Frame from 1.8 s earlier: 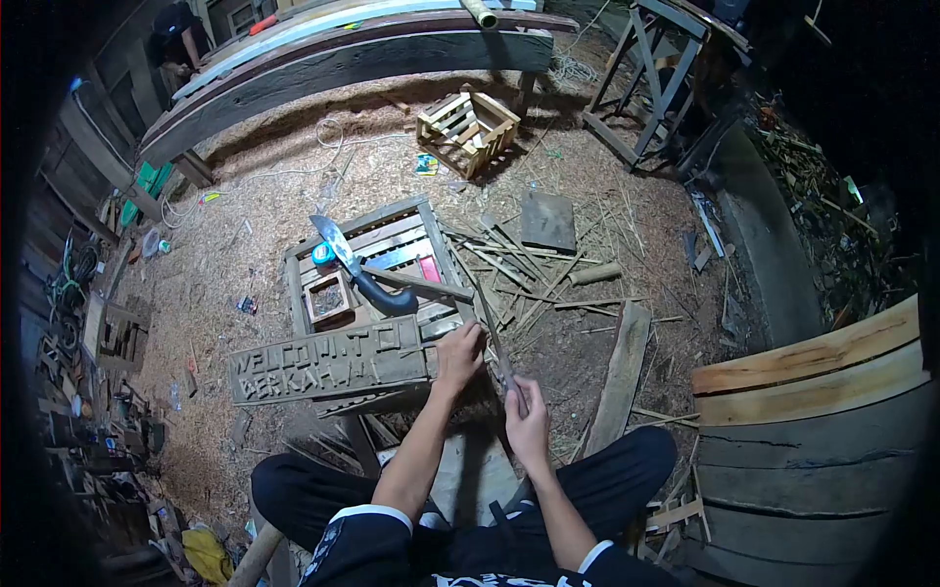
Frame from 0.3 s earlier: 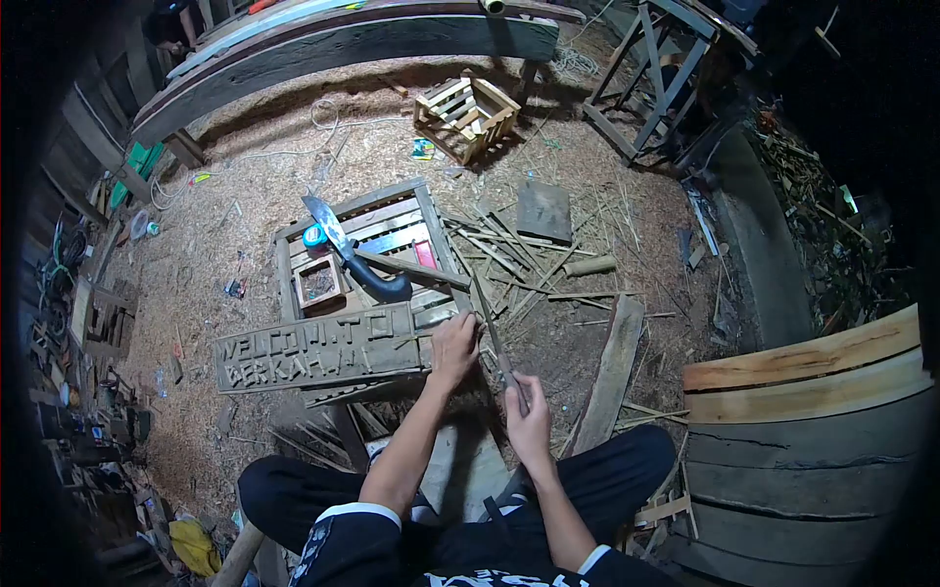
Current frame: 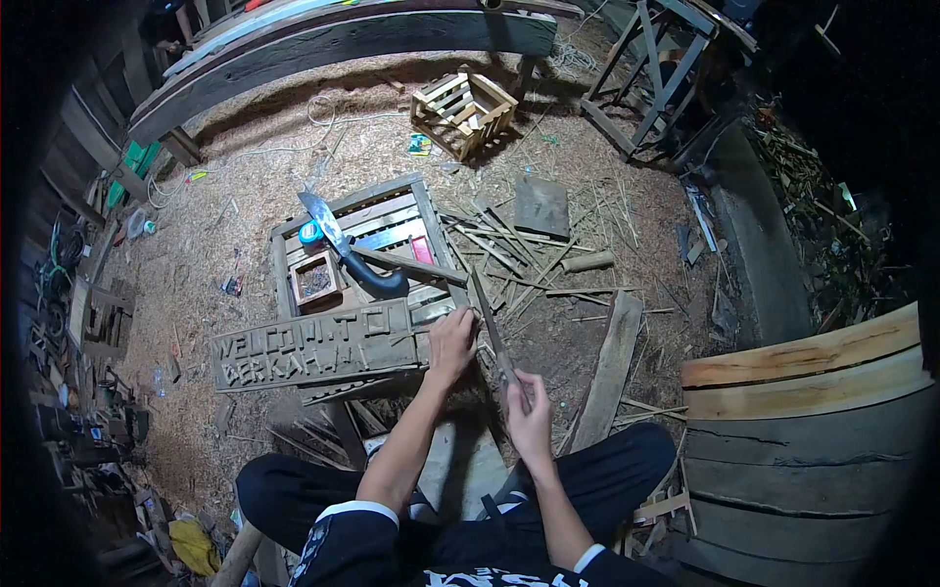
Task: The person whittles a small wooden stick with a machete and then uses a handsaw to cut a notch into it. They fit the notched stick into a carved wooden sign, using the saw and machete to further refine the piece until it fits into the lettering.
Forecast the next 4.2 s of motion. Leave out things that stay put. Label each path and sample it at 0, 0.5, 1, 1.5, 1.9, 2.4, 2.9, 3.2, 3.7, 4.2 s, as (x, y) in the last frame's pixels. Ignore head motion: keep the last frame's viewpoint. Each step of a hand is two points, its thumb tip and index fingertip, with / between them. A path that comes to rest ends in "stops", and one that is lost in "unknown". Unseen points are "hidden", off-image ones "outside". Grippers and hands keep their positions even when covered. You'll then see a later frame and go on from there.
handsaw with dark red handle: (499, 352) (494, 335) (499, 356) (490, 331) (489, 328) (500, 353) (490, 335) stops
right hand: (510, 380)/(516, 369) (505, 366)/(508, 357) (513, 376)/(517, 368) (501, 346)/(505, 340) (499, 340)/(502, 335) (517, 380)/(520, 373) (504, 355)/(508, 346) stops

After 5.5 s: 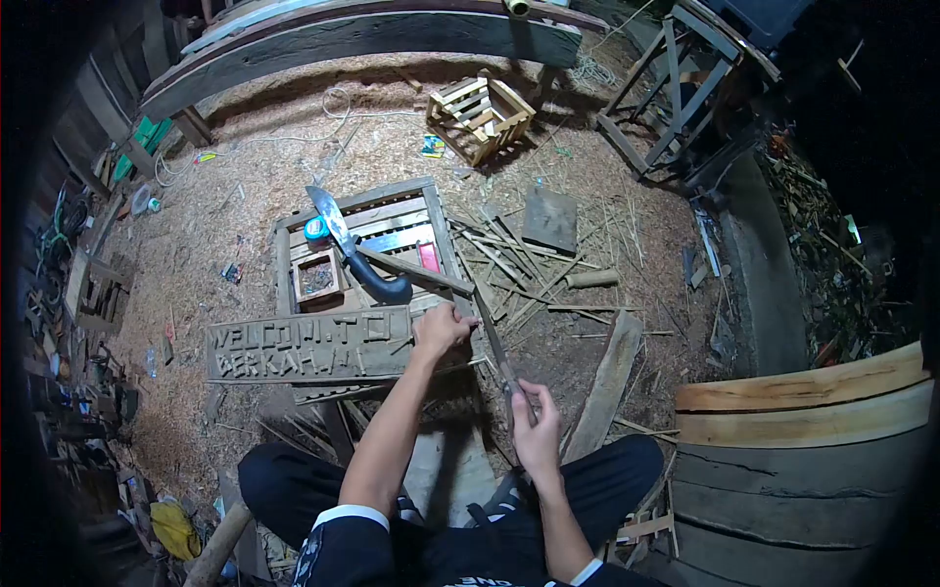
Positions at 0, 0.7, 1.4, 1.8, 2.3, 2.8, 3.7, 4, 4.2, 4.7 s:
handsaw with dark red handle: (502, 365) (515, 369) (495, 341) (495, 345) (501, 354) (500, 354) (493, 331) (492, 324) (496, 342) (496, 346)
right hand: (517, 390)/(519, 383) (536, 389)/(534, 382) (507, 363)/(508, 356) (509, 365)/(513, 357) (512, 375)/(513, 369) (514, 375)/(517, 368) (507, 358)/(510, 353) (503, 342)/(506, 337) (512, 365)/(517, 359) (512, 369)/(513, 364)

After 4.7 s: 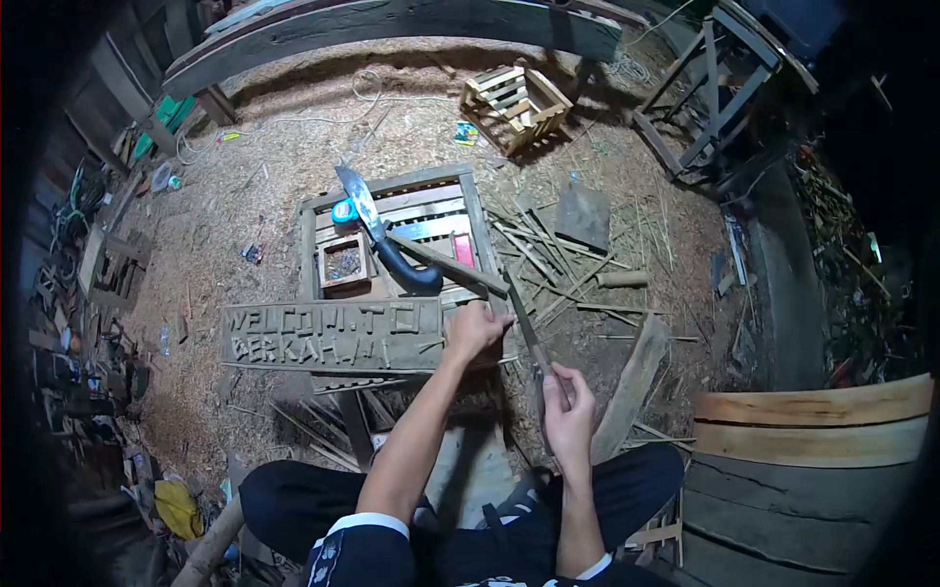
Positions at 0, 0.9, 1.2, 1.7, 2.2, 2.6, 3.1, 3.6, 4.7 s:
handsaw with dark red handle: (533, 346) (532, 338) (537, 347) (523, 324) (544, 321) (535, 355) (540, 319) (521, 335) (432, 280)
small thin wooden stick: (479, 329) (478, 328) (477, 330) (481, 333) (483, 335) (481, 336) (488, 333) (454, 326) (353, 341)
left hand: (513, 312)/(485, 326) (514, 312)/(484, 323) (515, 314)/(485, 329) (515, 322)/(489, 333) (515, 327)/(489, 331) (513, 322)/(486, 330) (515, 323)/(486, 330) (480, 322)/(474, 314) (364, 347)/(373, 326)
right hand: (548, 372)/(549, 366) (545, 360)/(550, 351) (555, 368)/(558, 360) (534, 343)/(540, 336) (558, 361)/(558, 353) (546, 384)/(548, 374) (548, 360)/(554, 347) (521, 356)/(529, 336) (393, 355)/(393, 344)

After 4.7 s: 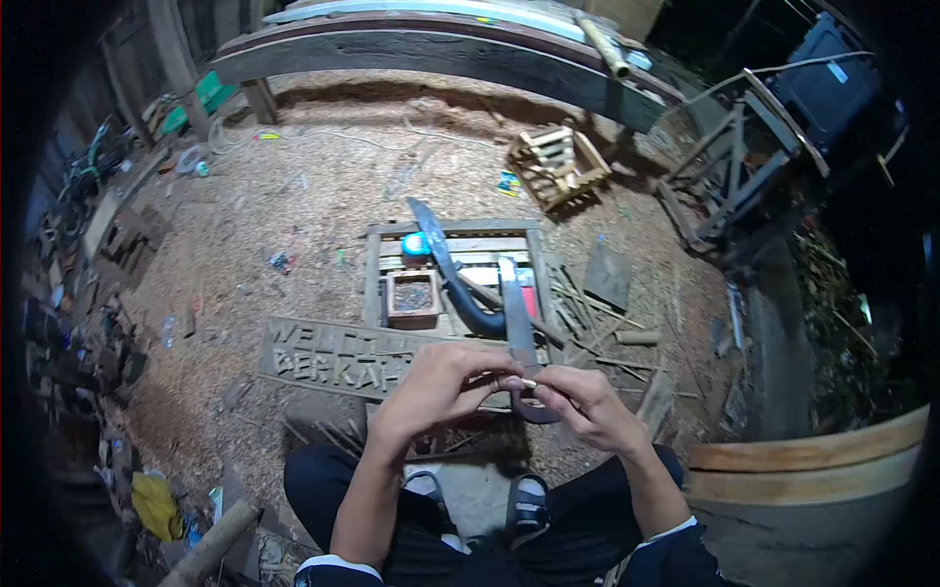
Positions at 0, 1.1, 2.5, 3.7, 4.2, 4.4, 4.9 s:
small thin wooden stick: (492, 377) (493, 379) (492, 341) (488, 330) (470, 331) (471, 336) (478, 335)
left hand: (503, 383)/(512, 365) (512, 383)/(512, 376) (517, 341)/(509, 339) (507, 337)/(515, 317) (494, 324)/(488, 323) (493, 335)/(489, 324) (483, 339)/(496, 322)
right hand: (538, 391)/(532, 382) (534, 386)/(530, 404) (532, 344)/(537, 343) (542, 311)/(532, 334) (502, 327)/(507, 331) (494, 322)/(500, 328) (523, 336)/(506, 322)

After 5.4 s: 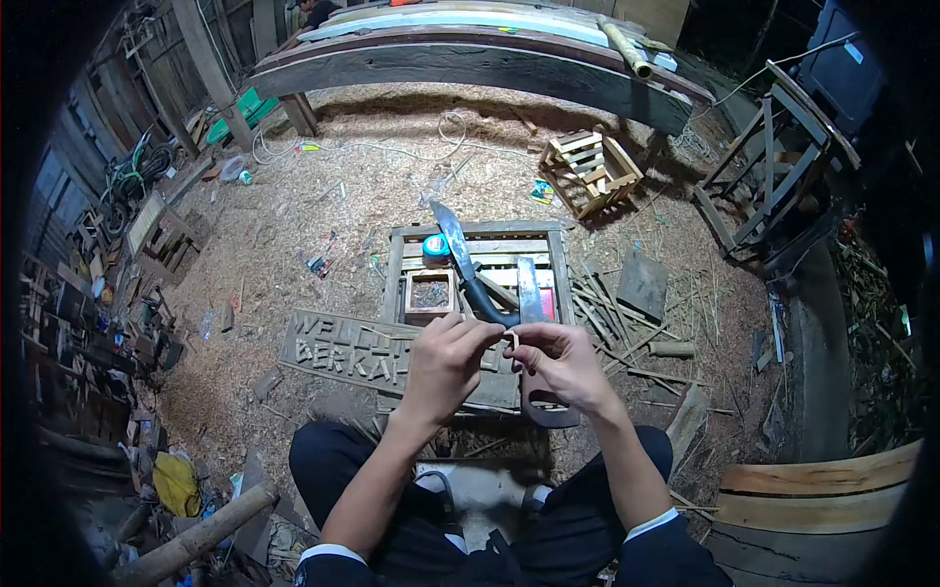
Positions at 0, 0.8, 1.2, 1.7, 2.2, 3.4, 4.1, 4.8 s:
small thin wooden stick: (477, 338) (480, 315) (476, 330) (480, 340) (485, 326) (494, 323) (478, 349) (456, 337)
left hand: (481, 345)/(500, 327) (493, 320)/(500, 300) (498, 334)/(489, 326) (495, 342)/(492, 331) (501, 325)/(495, 322) (510, 319)/(504, 325) (490, 349)/(490, 340) (461, 352)/(478, 331)
right hand: (511, 347)/(503, 333) (513, 321)/(521, 307) (511, 332)/(521, 339) (511, 334)/(511, 355) (519, 305)/(508, 332) (533, 302)/(524, 327) (512, 347)/(517, 349) (491, 338)/(504, 345)

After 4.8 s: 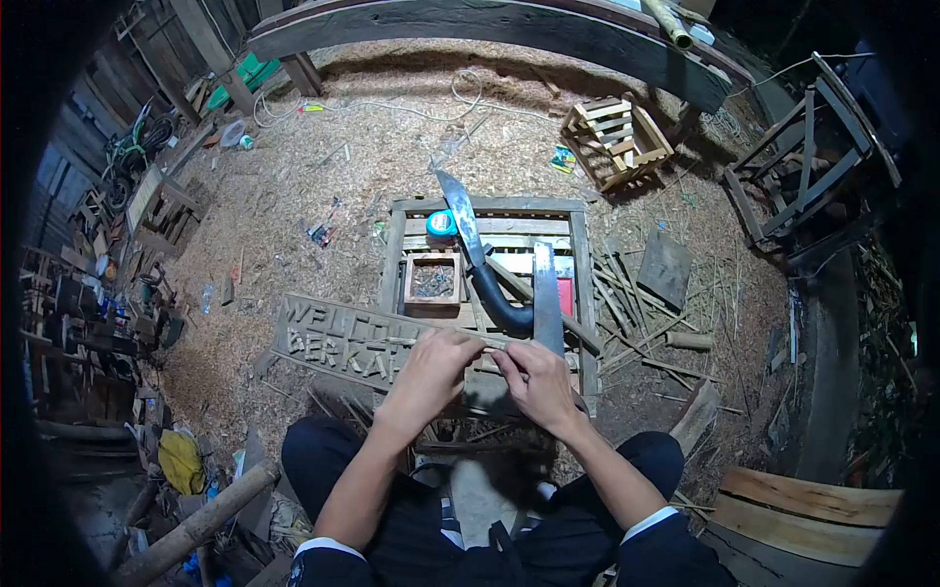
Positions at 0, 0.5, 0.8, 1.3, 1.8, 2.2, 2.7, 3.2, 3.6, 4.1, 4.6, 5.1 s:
small thin wooden stick: (458, 346) (450, 337) (450, 339) (495, 337) (515, 350) (519, 356) (519, 357) (513, 340) (505, 347) (496, 394) (496, 351) (505, 350)
left hand: (463, 364)/(483, 341) (464, 351)/(478, 327) (470, 351)/(483, 328) (523, 336)/(516, 340) (533, 345)/(528, 346) (536, 351)/(531, 343) (537, 353)/(534, 352) (528, 342)/(525, 333) (525, 347)/(519, 335) (510, 403)/(513, 390) (512, 343)/(515, 322) (523, 338)/(526, 338)
right hand: (498, 350)/(513, 356) (491, 336)/(505, 344) (496, 333)/(511, 340) (531, 318)/(519, 336) (558, 338)/(553, 340) (561, 353)/(546, 343) (542, 358)/(539, 345) (539, 339)/(539, 326) (538, 348)/(548, 348) (529, 400)/(534, 401) (525, 358)/(538, 367) (531, 358)/(546, 364)

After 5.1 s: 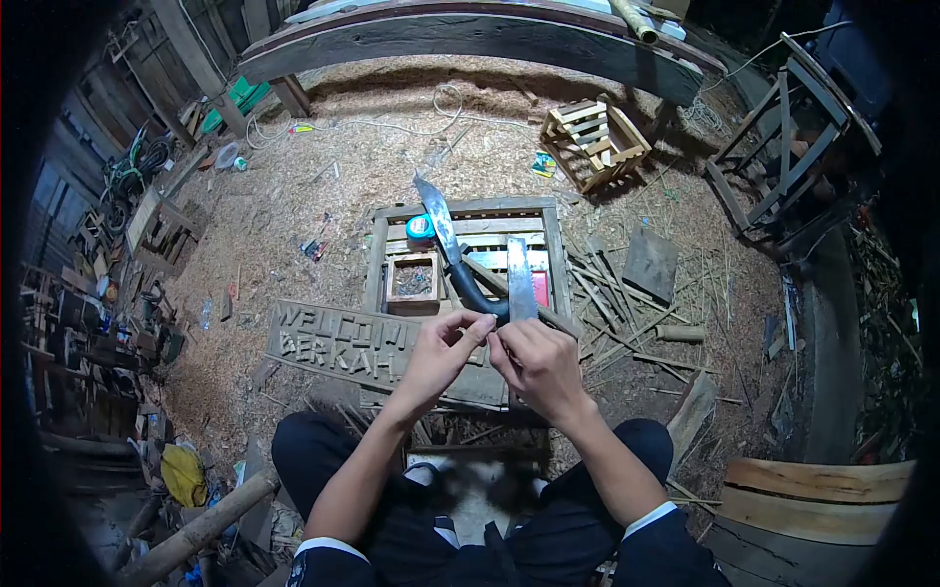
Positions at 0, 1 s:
small thin wooden stick: (470, 330) (471, 296)
left hand: (487, 318)/(493, 320) (471, 317)/(469, 287)
right hand: (494, 336)/(510, 341) (525, 319)/(529, 301)

